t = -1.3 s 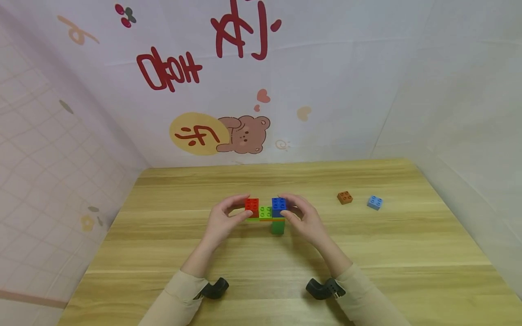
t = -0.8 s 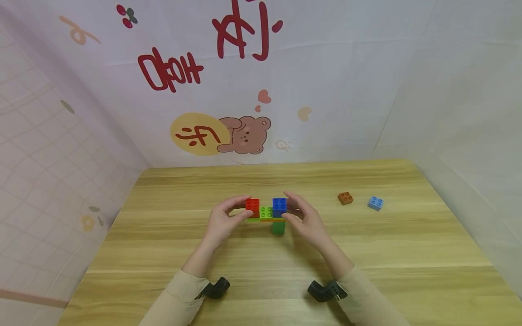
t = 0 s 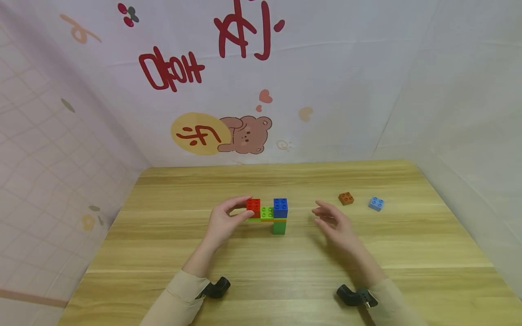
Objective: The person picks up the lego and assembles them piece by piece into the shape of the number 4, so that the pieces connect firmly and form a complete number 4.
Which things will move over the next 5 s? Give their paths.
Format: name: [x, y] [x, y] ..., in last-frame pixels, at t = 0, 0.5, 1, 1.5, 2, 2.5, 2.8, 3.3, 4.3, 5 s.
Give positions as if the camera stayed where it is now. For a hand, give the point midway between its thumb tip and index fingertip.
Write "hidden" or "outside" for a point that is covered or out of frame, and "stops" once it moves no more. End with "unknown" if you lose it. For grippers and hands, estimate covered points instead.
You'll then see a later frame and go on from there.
light blue lego brick: [377, 204] [377, 204] [377, 204] [377, 204] [377, 203] [376, 205] [370, 206] [350, 206] [303, 199] [282, 201]
right hand: [318, 212] [350, 209] [374, 207] [382, 203] [381, 202] [381, 204] [374, 206] [352, 207] [305, 201] [284, 202]

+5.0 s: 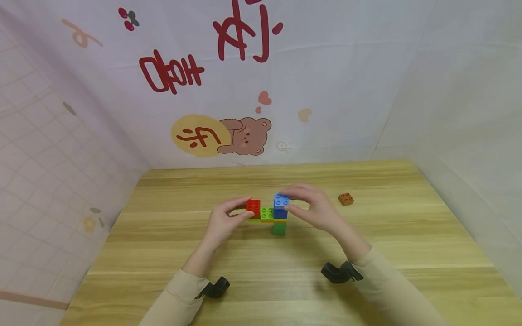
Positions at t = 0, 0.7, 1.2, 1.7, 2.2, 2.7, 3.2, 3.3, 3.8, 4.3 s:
right hand: [283, 203] [282, 203] [282, 204] [282, 204] [283, 203] [301, 201] [334, 200] [337, 198] [347, 197] [348, 198]

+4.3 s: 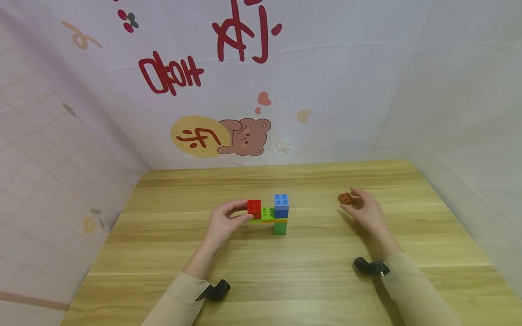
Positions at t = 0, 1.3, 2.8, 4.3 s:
brown lego brick: [346, 198] [337, 196] [264, 194] [252, 202]
right hand: [348, 198] [341, 197] [264, 197] [254, 206]

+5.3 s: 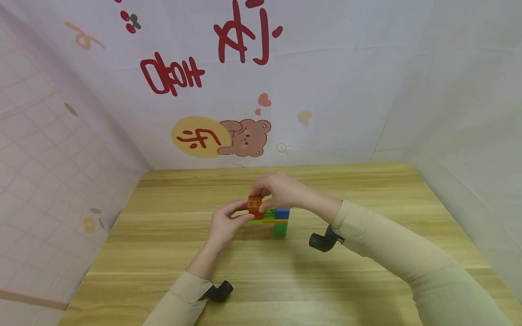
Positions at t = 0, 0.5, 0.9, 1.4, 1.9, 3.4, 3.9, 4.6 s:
light blue lego brick: [282, 209] hidden hidden hidden hidden [283, 201] [284, 199] [285, 196]
right hand: [255, 207] [255, 208] [255, 207] [256, 207] [256, 206] [285, 208] [288, 209] [291, 208]

